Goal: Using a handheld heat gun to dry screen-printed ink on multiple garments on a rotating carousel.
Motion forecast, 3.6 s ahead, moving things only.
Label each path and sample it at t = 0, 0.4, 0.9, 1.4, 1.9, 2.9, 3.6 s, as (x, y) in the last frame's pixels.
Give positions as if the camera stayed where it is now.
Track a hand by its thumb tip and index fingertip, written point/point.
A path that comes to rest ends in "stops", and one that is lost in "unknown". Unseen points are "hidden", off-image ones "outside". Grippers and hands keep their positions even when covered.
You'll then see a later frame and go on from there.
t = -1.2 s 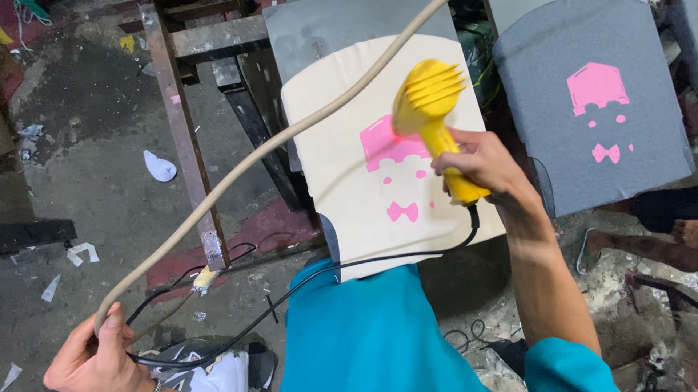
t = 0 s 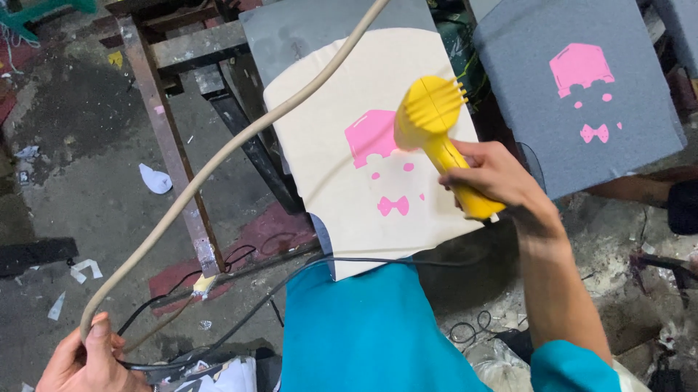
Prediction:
yellow heat gun: (438, 139) (448, 141) (447, 127) (466, 142) (446, 98) (413, 96) (395, 135)
left hand: (99, 313)/(97, 315) (103, 311)/(106, 322) (113, 314)/(112, 317) (110, 304)/(113, 309) (107, 302)/(109, 309) (106, 318)/(114, 323) (101, 319)/(102, 323)
right hand: (437, 179)/(433, 169) (447, 179)/(439, 166) (447, 172)/(444, 163) (466, 180)/(462, 173) (452, 146)/(448, 136) (419, 140)/(411, 130) (411, 177)/(395, 158)

